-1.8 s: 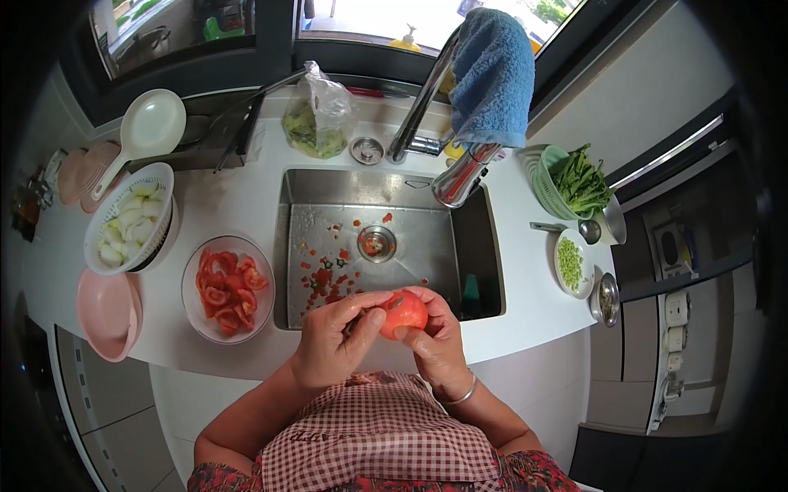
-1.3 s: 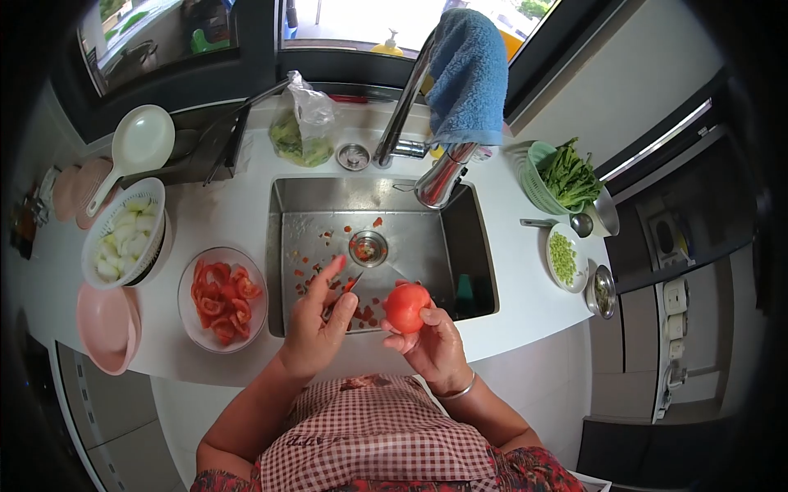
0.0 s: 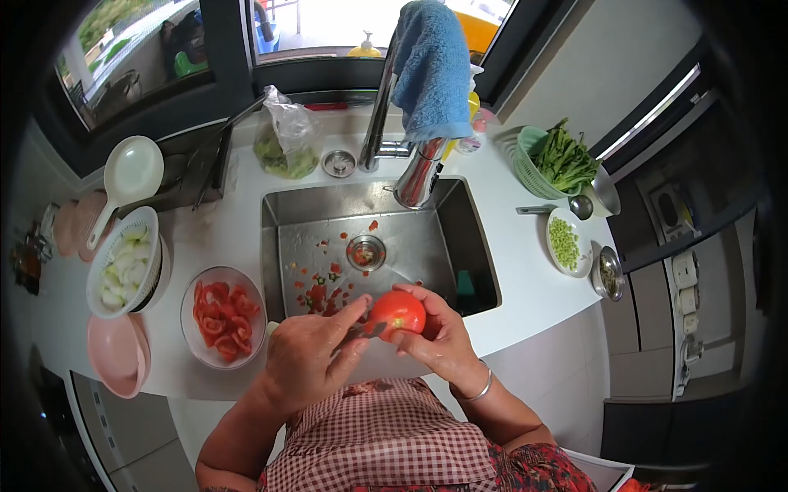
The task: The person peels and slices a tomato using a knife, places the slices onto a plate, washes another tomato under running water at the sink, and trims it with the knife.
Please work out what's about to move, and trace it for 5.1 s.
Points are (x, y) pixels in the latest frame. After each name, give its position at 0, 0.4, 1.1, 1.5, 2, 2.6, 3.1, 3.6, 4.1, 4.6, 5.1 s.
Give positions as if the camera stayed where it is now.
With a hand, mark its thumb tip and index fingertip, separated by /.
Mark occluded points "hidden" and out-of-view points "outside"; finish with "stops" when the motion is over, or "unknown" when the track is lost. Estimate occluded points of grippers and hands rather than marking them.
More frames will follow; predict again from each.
whole red tomato: (399, 315) (401, 324) (403, 327) (398, 323) (395, 324) (396, 319) (399, 315) (390, 328) (395, 316) (390, 319) (389, 320)
small paring knife: (356, 332) (373, 337) (379, 331) (372, 323) (372, 324) (338, 304) (370, 327) (348, 295) (361, 334) (346, 326) (349, 330)
left hand: (360, 343)/(359, 297) (365, 350)/(379, 317) (372, 342)/(382, 318) (371, 334)/(374, 310) (372, 336)/(375, 308) (345, 312)/(342, 289) (369, 338)/(372, 306) (347, 296)/(353, 283) (368, 342)/(366, 305) (364, 323)/(368, 302) (351, 336)/(356, 303)
right hand: (394, 339)/(396, 288) (392, 348)/(388, 299) (392, 344)/(384, 308) (389, 343)/(385, 303) (380, 348)/(380, 305) (393, 342)/(389, 295) (387, 335)/(388, 297) (387, 347)/(384, 304) (396, 333)/(391, 296) (386, 338)/(387, 301) (387, 342)/(384, 296)

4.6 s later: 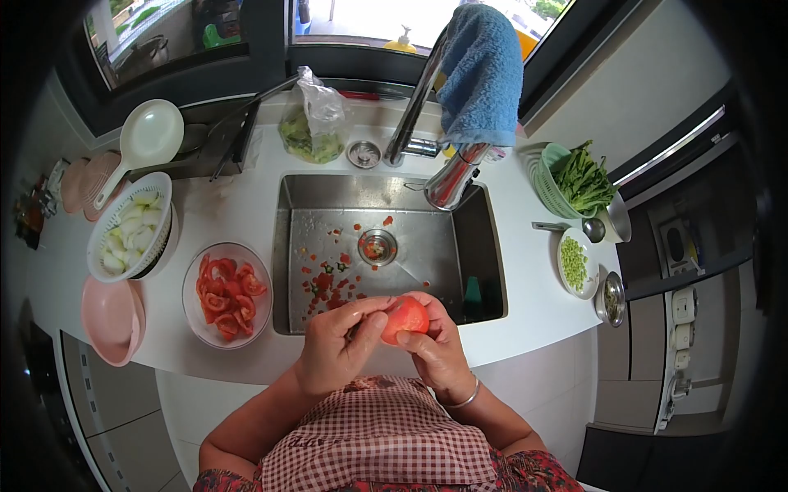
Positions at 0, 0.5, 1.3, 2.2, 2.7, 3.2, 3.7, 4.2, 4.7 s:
whole red tomato: (405, 317) (405, 318) (400, 325) (401, 320) (397, 325) (408, 310) (415, 304) (407, 306) (407, 309)
small paring knife: (362, 320) (365, 325) (365, 329) (359, 329) (354, 325) (340, 296) (354, 301) (377, 314) (384, 314)
left hand: (381, 319)/(387, 298) (366, 330)/(376, 298) (371, 340)/(376, 310) (363, 337)/(372, 306) (371, 331)/(376, 310) (350, 298)/(350, 271) (358, 313)/(351, 307) (382, 324)/(392, 285) (386, 322)/(396, 291)
right hand: (400, 337)/(404, 299) (401, 340)/(402, 293) (398, 346)/(395, 301) (397, 342)/(402, 301) (391, 349)/(394, 303) (407, 327)/(402, 287) (410, 322)/(413, 285) (400, 325)/(404, 289) (392, 329)/(400, 290)

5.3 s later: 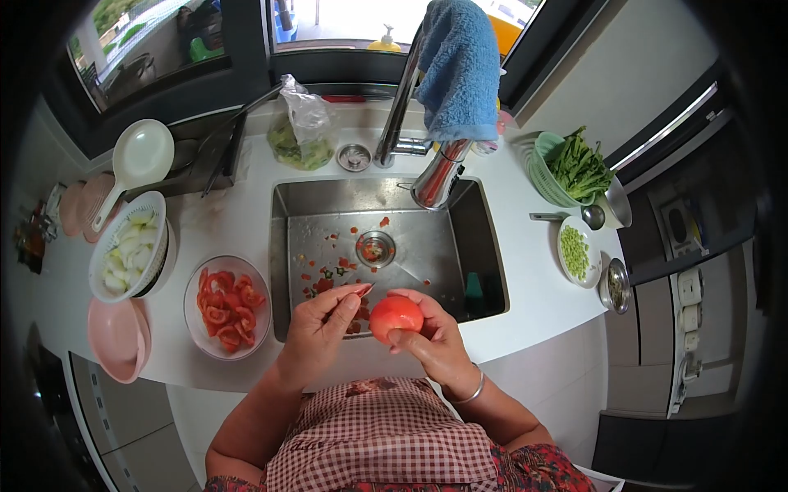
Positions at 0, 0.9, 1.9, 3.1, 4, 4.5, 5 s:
whole red tomato: (396, 319) (390, 321) (395, 324) (400, 316) (392, 338) (396, 325) (393, 327)
small paring knife: (358, 295) (368, 302) (372, 310) (365, 331) (358, 297) (366, 336) (374, 319)
left hand: (354, 304)/(364, 292) (363, 309)/(372, 291) (365, 315)/(374, 299) (371, 341)/(373, 302) (359, 311)/(362, 292) (368, 344)/(378, 312) (372, 327)/(376, 311)
right hand: (392, 335)/(392, 295) (384, 342)/(390, 297) (388, 342)/(396, 299) (396, 336)/(393, 296) (391, 351)/(381, 315) stops

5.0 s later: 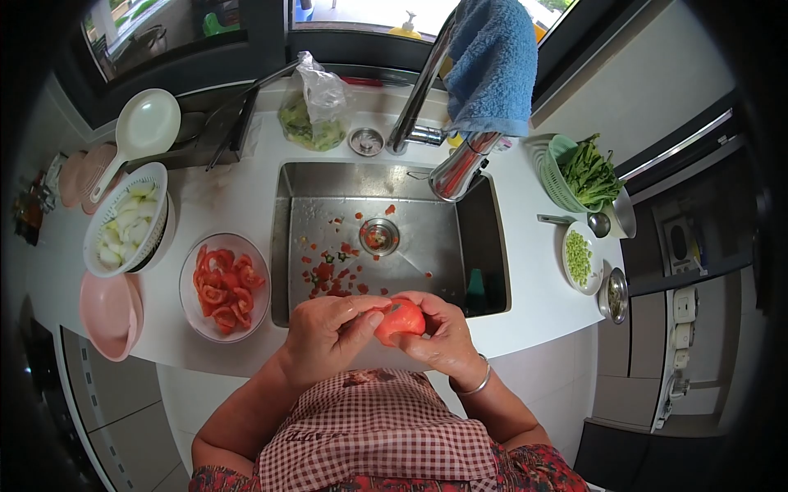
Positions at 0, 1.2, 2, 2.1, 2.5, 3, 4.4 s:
small paring knife: (382, 310) (382, 312) (381, 323) (374, 318) (369, 307) (371, 332) (395, 329)
left hand: (379, 319)/(385, 302) (372, 322)/(381, 299) (378, 333)/(387, 315) (375, 327)/(385, 313) (359, 315)/(372, 298) (377, 344)/(391, 310) (386, 338)/(397, 313)

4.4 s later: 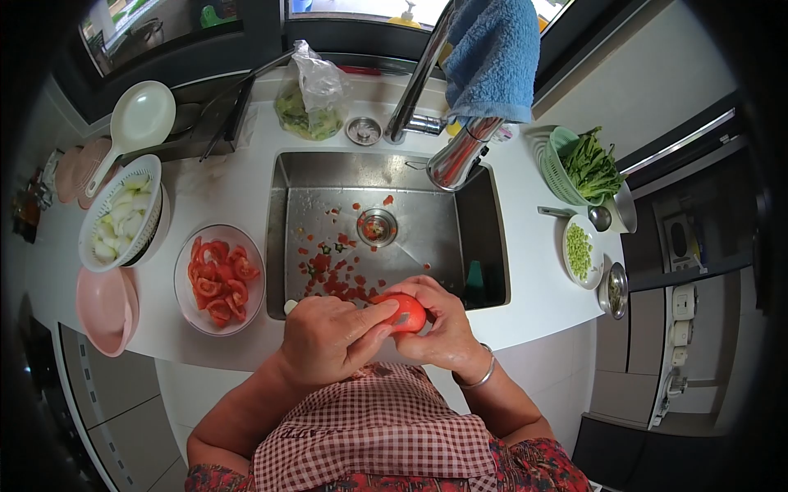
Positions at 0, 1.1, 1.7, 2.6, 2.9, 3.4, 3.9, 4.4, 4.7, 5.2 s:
small paring knife: (390, 322) (377, 321) (378, 318) (364, 324) (380, 315) (368, 295) (376, 321) (376, 301) (366, 310) (378, 297)
left hand: (381, 332)/(393, 306) (378, 334)/(388, 298) (380, 332)/(388, 300) (374, 336)/(385, 303) (377, 325)/(388, 300) (357, 300)/(376, 290) (383, 334)/(390, 296) (373, 309)/(383, 288) (372, 319)/(387, 292) (372, 302)/(383, 292)
right hand: (403, 338)/(390, 296) (401, 337)/(394, 290) (399, 338)/(390, 293) (401, 342)/(389, 296) (399, 339)/(392, 294) (400, 337)/(387, 291) (409, 333)/(402, 285) (395, 332)/(395, 286) (403, 333)/(396, 282) (397, 337)/(390, 289)

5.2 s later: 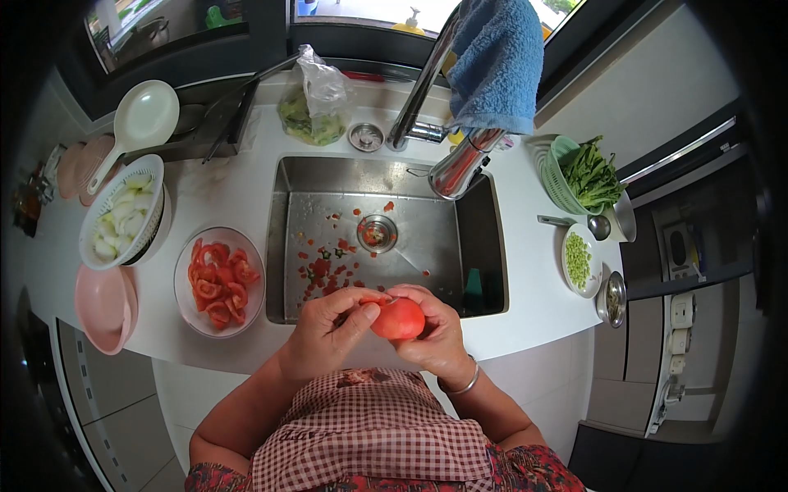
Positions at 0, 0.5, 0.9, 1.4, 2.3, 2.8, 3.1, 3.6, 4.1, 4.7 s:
whole red tomato: (399, 319) (410, 314) (408, 325) (391, 341) (402, 311) (404, 300) (391, 308) (395, 312) (392, 312) (384, 309)
small paring knife: (378, 304) (372, 324) (371, 323) (358, 317) (344, 284) (365, 305) (359, 291) (350, 310) (349, 300) (347, 294)
left hand: (372, 309)/(382, 299) (376, 337)/(384, 302) (374, 335)/(383, 312) (346, 323)/(359, 309) (353, 287)/(366, 278) (370, 317)/(376, 289) (353, 294)/(368, 281) (358, 319)/(370, 295) (352, 311)/(367, 295) (351, 301)/(368, 291)
right hand: (396, 343)/(390, 295) (404, 337)/(405, 285) (392, 349)/(401, 296) (382, 365)/(386, 314) (389, 338)/(392, 288) (389, 323)/(400, 277) (381, 333)/(392, 285) (385, 336)/(393, 288) (387, 338)/(389, 287) (385, 341)/(381, 274)

